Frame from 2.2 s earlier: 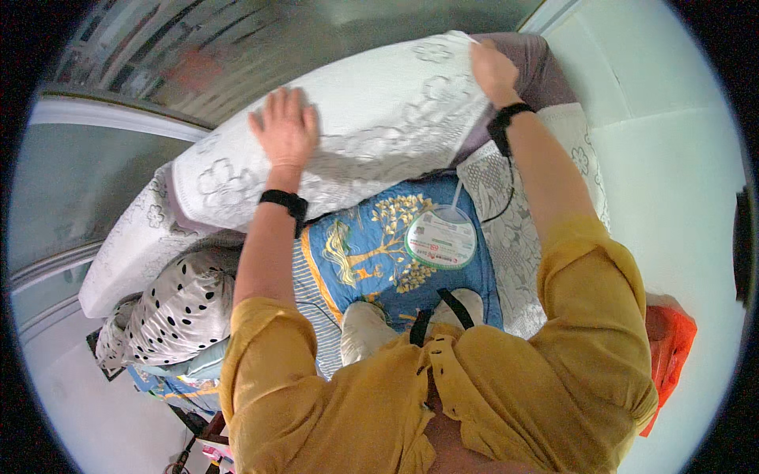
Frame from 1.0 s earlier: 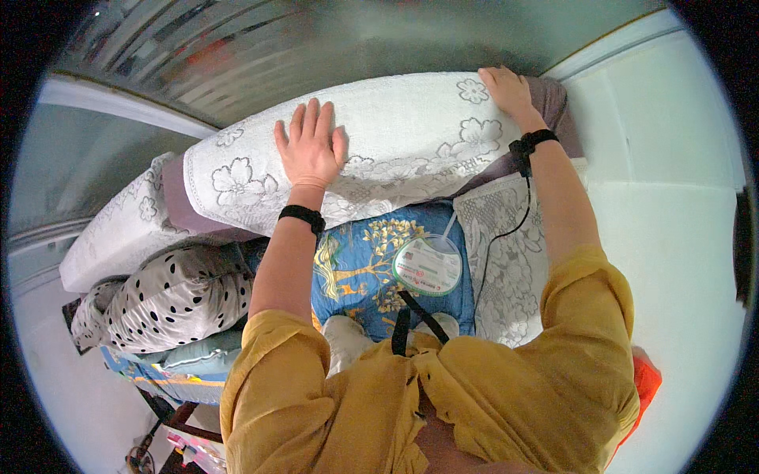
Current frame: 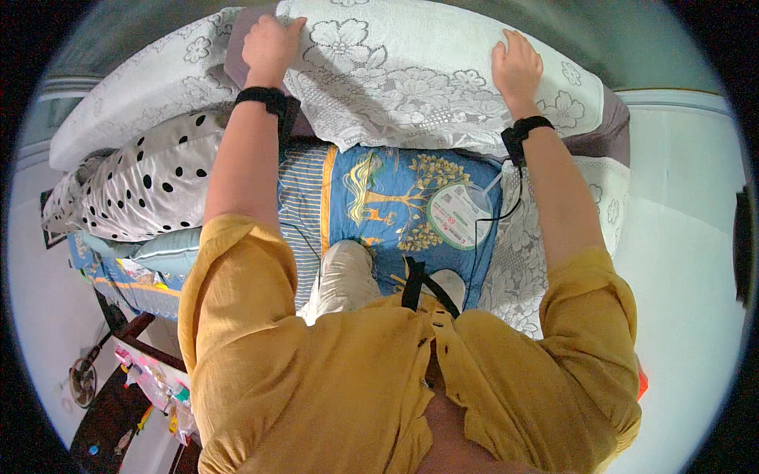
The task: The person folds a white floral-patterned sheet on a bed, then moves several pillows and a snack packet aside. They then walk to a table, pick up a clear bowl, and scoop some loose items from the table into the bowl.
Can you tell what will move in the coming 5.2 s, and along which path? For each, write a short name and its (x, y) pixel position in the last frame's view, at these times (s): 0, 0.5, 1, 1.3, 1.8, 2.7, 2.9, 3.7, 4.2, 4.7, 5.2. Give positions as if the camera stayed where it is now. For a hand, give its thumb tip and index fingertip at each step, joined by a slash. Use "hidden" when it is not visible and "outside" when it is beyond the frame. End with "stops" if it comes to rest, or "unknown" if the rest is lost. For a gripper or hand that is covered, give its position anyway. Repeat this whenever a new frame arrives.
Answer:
white floral lace cover: (421, 77) (396, 70) (392, 75) (393, 78) (417, 81) (435, 70) (407, 70) (389, 55) (373, 46) (379, 50) (423, 52)
left hand: (302, 24)/(273, 26) (234, 34)/(220, 42) (268, 87)/(255, 86) (262, 120)/(256, 121) (376, 60)/(376, 45) (417, 35)/(420, 14) (413, 38)/(420, 17) outside/(278, 0) outside (304, 11)/outside (364, 36)/(365, 8)
right hand: (501, 42)/(507, 30) (459, 39)/(469, 21) (456, 35)/(466, 22) (455, 37)/(466, 20) (444, 119)/(445, 103) (401, 169)/(400, 162) (383, 151)/(383, 142) (443, 31)/(446, 18) (452, 35)/(450, 20) (449, 37)/(449, 23) (437, 34)/(441, 20)

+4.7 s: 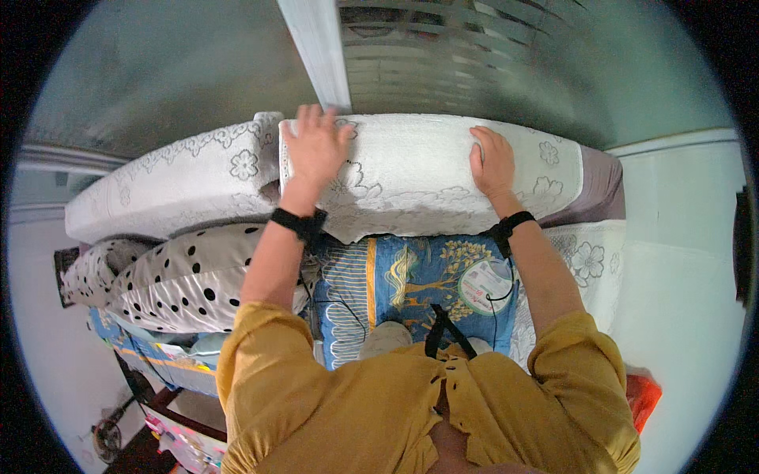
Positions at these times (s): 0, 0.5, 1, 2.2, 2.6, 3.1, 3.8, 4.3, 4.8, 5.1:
white floral lace cover: (421, 172) (453, 172) (461, 167) (443, 175) (422, 186) (429, 244) stops
left hand: (346, 128)/(331, 109) (405, 156)/(403, 126) (398, 150)/(395, 123) (405, 137)/(396, 123) (414, 135)/(404, 115) (297, 136)/(276, 116) (349, 162)/(344, 116) (345, 163)/(340, 120) (232, 343)/(220, 326) (217, 385)/(212, 364)
right hand: (474, 147)/(474, 132) (466, 146)/(467, 131) (484, 152)/(487, 127) (424, 158)/(422, 130) (427, 151)/(425, 124) (433, 149)/(432, 124) (441, 150)/(440, 125) (435, 140)/(437, 116) (379, 275)/(378, 262) (282, 354)/(276, 336)

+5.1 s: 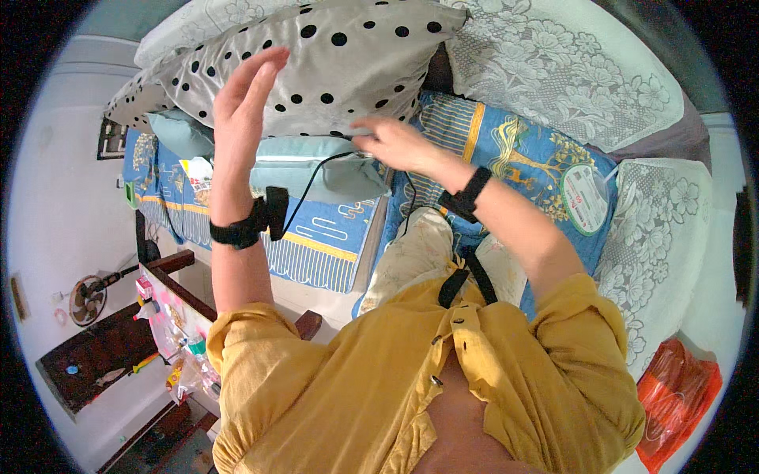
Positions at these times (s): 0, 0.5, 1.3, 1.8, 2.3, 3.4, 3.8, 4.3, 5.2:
teal cushion: (314, 168) (314, 168) (313, 166) (455, 171) (631, 215) (613, 250) (624, 241) (627, 248) (585, 231)
left hand: (269, 68)/(280, 53) outside (254, 176)/(245, 179) (373, 132)/(364, 116) (585, 147)/(578, 117) (519, 201)/(514, 183) (494, 183)/(486, 164) (379, 161)/(368, 151) (357, 201)/(330, 171)
right hand: (356, 142)/(355, 127) (359, 132)/(369, 121) (374, 192)/(374, 174) (513, 189)/(525, 184) (644, 256)/(650, 258) (617, 298)/(617, 295) (633, 289)/(630, 285) (589, 229)/(583, 226) (346, 46)/(347, 4)

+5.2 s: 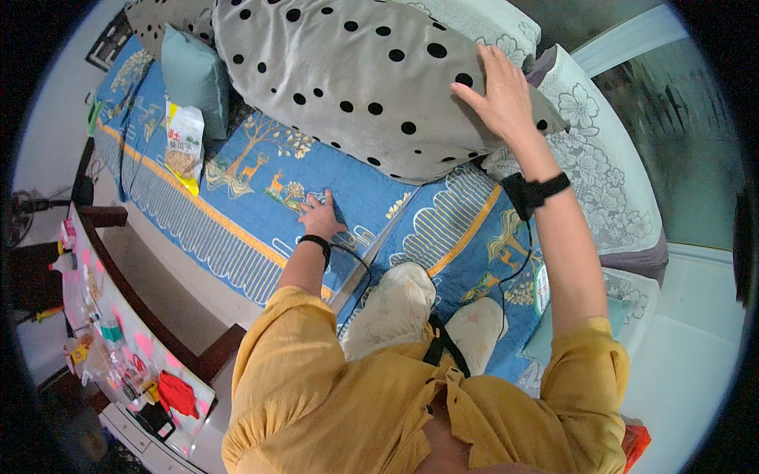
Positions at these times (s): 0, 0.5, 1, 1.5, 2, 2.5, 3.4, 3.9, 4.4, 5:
large polka-dot pillow: (374, 83) (375, 96) (493, 165) (498, 168) (496, 181) (507, 175) stops
left hand: (343, 232)/(326, 190) (342, 232)/(325, 190) (336, 229)/(322, 189) (336, 230)/(321, 189) (338, 228)/(321, 188) (339, 286)/(333, 276) (344, 303)/(337, 300) (327, 180)/(313, 165) (331, 186)/(312, 166) (335, 186)/(314, 166)
right hand: (456, 87)/(482, 51) (446, 73)/(473, 57) (604, 172)/(621, 163) (620, 213)/(634, 205) (611, 220)/(620, 206) (455, 264)/(455, 252) (429, 272)/(431, 264) (406, 235)/(398, 213) (400, 207)/(395, 208) (351, 192)/(346, 173)

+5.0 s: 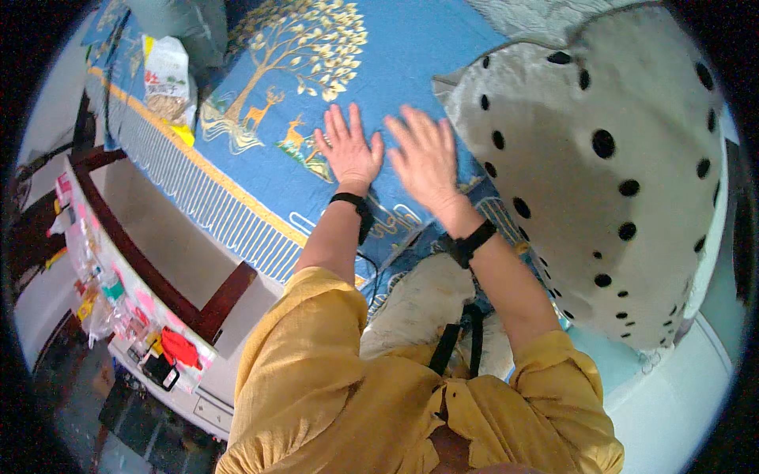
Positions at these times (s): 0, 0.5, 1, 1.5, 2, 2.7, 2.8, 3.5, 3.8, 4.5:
teal cushion: (184, 24) (184, 24) (184, 24) (184, 24) (184, 24) (182, 15) (185, 12) (461, 221) (516, 323) (563, 432)
left hand: (377, 135)/(351, 105) (380, 163)/(363, 130) (281, 140)/(259, 119) (294, 141)/(271, 119) (300, 144)/(277, 121) (303, 145)/(279, 122) (303, 145)/(279, 122) (281, 128)/(257, 111) (335, 116)/(335, 104) (576, 395)/(592, 380)
right hand: (401, 158)/(398, 131) (415, 149)/(408, 119) (419, 149)/(412, 119) (380, 117)/(380, 100) (242, 44)/(262, 29) outside outside (509, 310)/(520, 284) (514, 349)/(527, 329) (526, 463)/(529, 459)

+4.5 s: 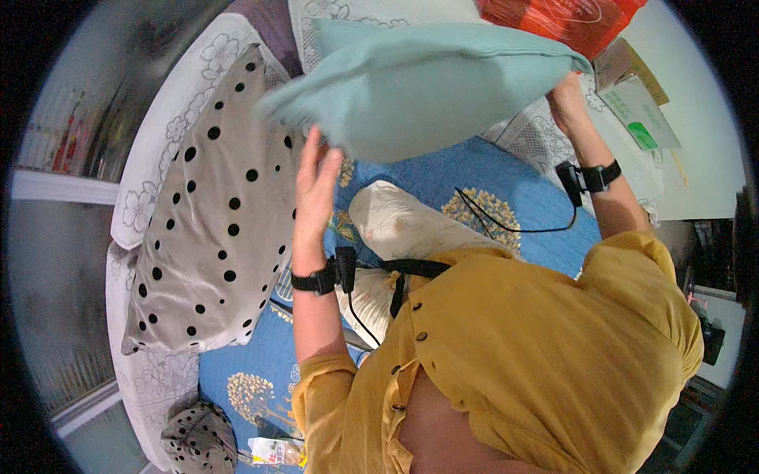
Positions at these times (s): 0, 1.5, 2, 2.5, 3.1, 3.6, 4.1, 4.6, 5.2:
teal cushion: (421, 95) (447, 142) (447, 142) (447, 142) (447, 142) hidden hidden hidden hidden
left hand: (334, 165)/(321, 139) (232, 304)/(211, 329) (339, 334)/(335, 346) (353, 329)/(351, 330) (286, 385)/(281, 398) (292, 378)/(287, 393) (301, 377)/(297, 389) (300, 380)/(297, 393) (262, 388)/(257, 399)
right hand: (541, 77)/(533, 75) (258, 240)/(225, 242) (253, 227)/(219, 234) (251, 228)/(217, 235) (290, 346)/(269, 349) (280, 394)/(269, 400) (221, 344)/(206, 339) stops

